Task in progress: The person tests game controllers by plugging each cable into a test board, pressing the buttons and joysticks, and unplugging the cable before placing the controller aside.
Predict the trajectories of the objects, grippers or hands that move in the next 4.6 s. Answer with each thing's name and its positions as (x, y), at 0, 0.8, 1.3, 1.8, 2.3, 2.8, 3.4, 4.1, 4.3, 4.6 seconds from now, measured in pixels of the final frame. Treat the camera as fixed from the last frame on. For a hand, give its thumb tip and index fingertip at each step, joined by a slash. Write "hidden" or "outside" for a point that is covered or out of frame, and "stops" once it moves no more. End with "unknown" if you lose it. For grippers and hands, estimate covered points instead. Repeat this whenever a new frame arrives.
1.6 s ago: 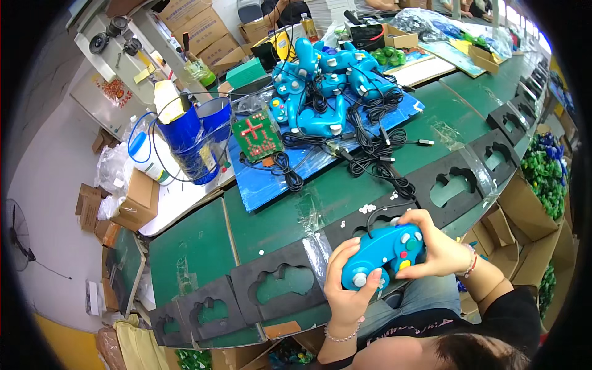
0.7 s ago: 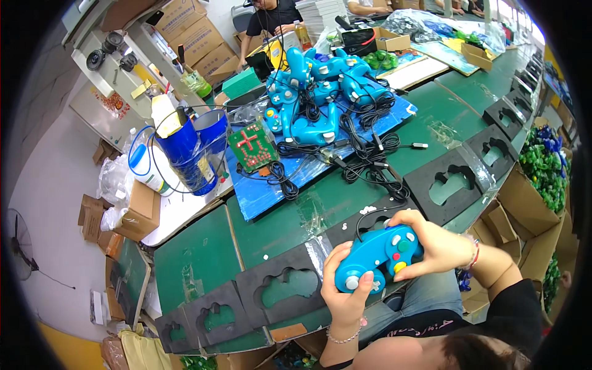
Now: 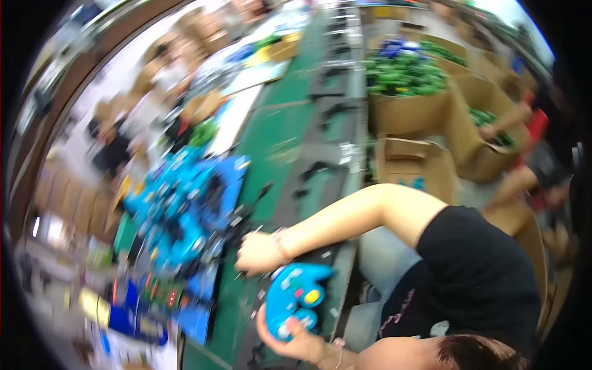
teal wired game controller: (291, 294) (421, 234) (409, 217) (415, 228) (413, 230) (413, 230) hidden hidden hidden hidden
teal wired game controller: (185, 245) (185, 245) (185, 245) (185, 245) (185, 245) (185, 245) (185, 245) (185, 245) (185, 245) (204, 263)
left hand: (288, 315)/(261, 312) (421, 255)/(402, 226) (430, 332)/(450, 294) (409, 340)/(434, 310) (391, 352)/(416, 332) outside outside/(303, 354) (292, 323)/(285, 318) (294, 320)/(286, 314) (295, 317)/(282, 313)
right hand: (254, 277)/(251, 266) (416, 232)/(396, 220) (412, 214)/(419, 205) (412, 240)/(406, 236) (406, 200)/(405, 199) (298, 197)/(289, 188) (241, 209)/(244, 205) (240, 253)/(238, 241) (209, 223)/(217, 231) (198, 246)/(189, 230)

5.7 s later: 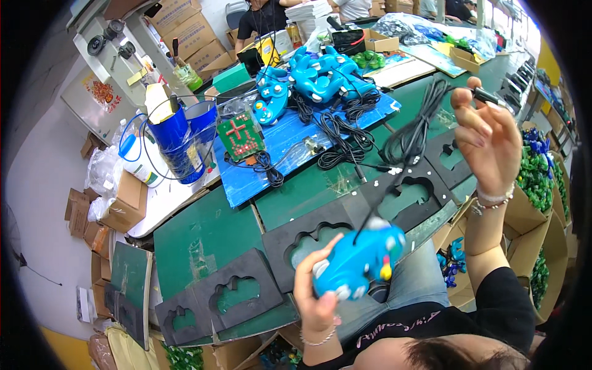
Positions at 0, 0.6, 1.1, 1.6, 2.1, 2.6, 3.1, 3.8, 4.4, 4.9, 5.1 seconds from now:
teal wired game controller: (359, 260) (323, 286) (310, 283) (334, 272) (342, 268) (347, 266) (353, 262) (344, 252) (337, 244) (352, 251) (353, 252)
left hand: (335, 288)/(324, 253) (264, 296)/(284, 266) (248, 293)/(268, 263) (281, 285)/(293, 256) (297, 282)/(302, 252) (305, 279)/(309, 251) (319, 275)/(317, 246) (312, 266)/(313, 242) (297, 259)/(308, 235) (311, 255)/(326, 242) (309, 258)/(324, 244)
right hand: (489, 104)/(467, 74) (358, 219)/(345, 203) (387, 176)/(369, 167) (323, 165)/(327, 171) (326, 150)/(328, 151) (328, 151)/(331, 153) (321, 147)/(325, 145) (366, 250)/(334, 250) (370, 234)/(357, 202) (372, 235)/(368, 217) (372, 236)/(368, 214)

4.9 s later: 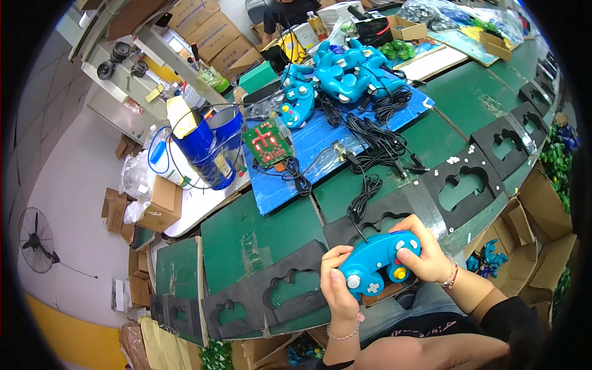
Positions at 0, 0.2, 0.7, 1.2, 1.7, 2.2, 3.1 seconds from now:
teal wired game controller: (379, 260) (379, 261) (368, 256) (371, 246) (373, 248) (378, 253) (389, 253)
left hand: (333, 270)/(350, 256) (329, 274)/(347, 258) (322, 267)/(338, 254) (333, 242)/(351, 231) (324, 251)/(346, 234) (317, 263)/(340, 241) (400, 278)/(355, 238)
right hand: (396, 253)/(394, 232) (396, 254)/(394, 230) (382, 252)/(383, 230) (376, 248)/(376, 231) (392, 253)/(389, 223) (400, 253)/(392, 224) (415, 241)/(406, 221)

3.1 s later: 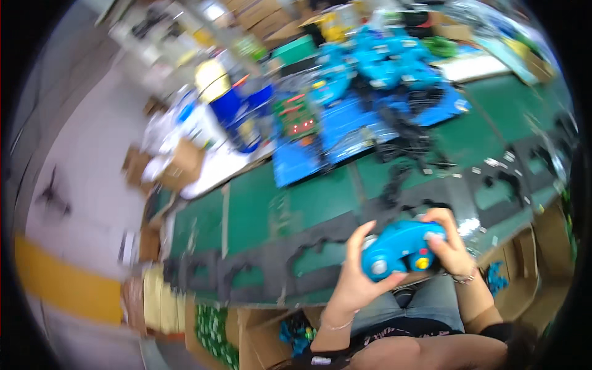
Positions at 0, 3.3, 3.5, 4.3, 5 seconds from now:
teal wired game controller: (401, 246) (368, 244) (370, 242) (410, 228) (409, 219)
left hand: (406, 274)/(370, 224) (411, 223)/(391, 207) (400, 236)/(384, 210) (393, 241)/(380, 213) (405, 239)/(379, 214)

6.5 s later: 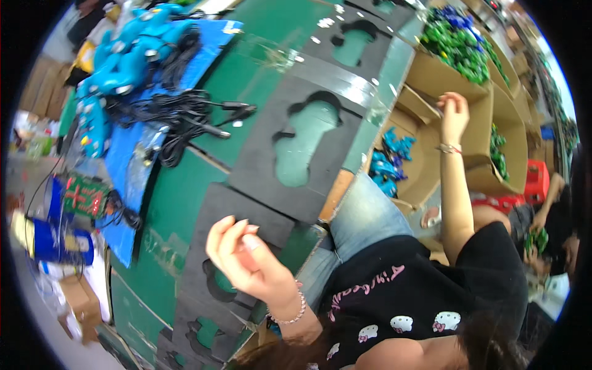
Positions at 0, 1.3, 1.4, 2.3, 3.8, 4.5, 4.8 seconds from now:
teal wired game controller: (119, 71) (119, 71) (119, 71) (241, 188) (226, 261) (234, 254) (236, 248)
left hand: (247, 236)/(242, 221) (271, 209)/(266, 198) (272, 208)/(267, 197) (313, 211)/(225, 211) (192, 319)/(188, 285) (196, 316)/(193, 279) (199, 312)/(195, 276)
right hand: (447, 100)/(442, 96) (171, 126)/(176, 105) (161, 117)/(166, 98) unknown

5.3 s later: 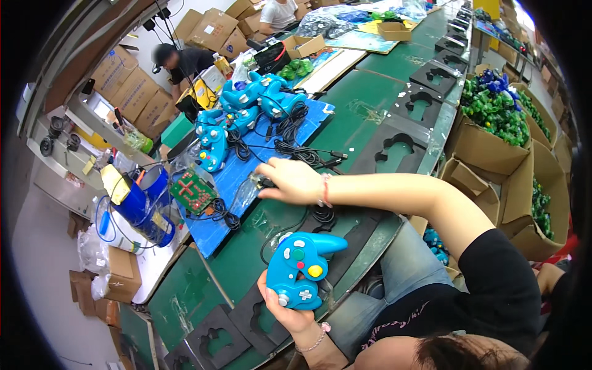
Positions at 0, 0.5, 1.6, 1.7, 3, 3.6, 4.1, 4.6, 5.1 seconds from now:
teal wired game controller: (301, 265) (323, 263) (320, 259) (320, 264) (315, 244) (305, 230) (320, 230) (330, 230) (318, 255)
left hand: (264, 290)/(271, 267) (279, 281)/(283, 258) (276, 284)/(291, 266) (275, 291)/(289, 272) (277, 274)/(284, 249) (271, 260)/(281, 239) (283, 260)/(290, 240) (294, 266)/(296, 241) (269, 297)/(277, 270)
right hand: (262, 202)/(265, 185) (352, 238)/(328, 215) (326, 249)/(326, 225) (327, 253)/(324, 228) (332, 239)/(322, 215) unknown

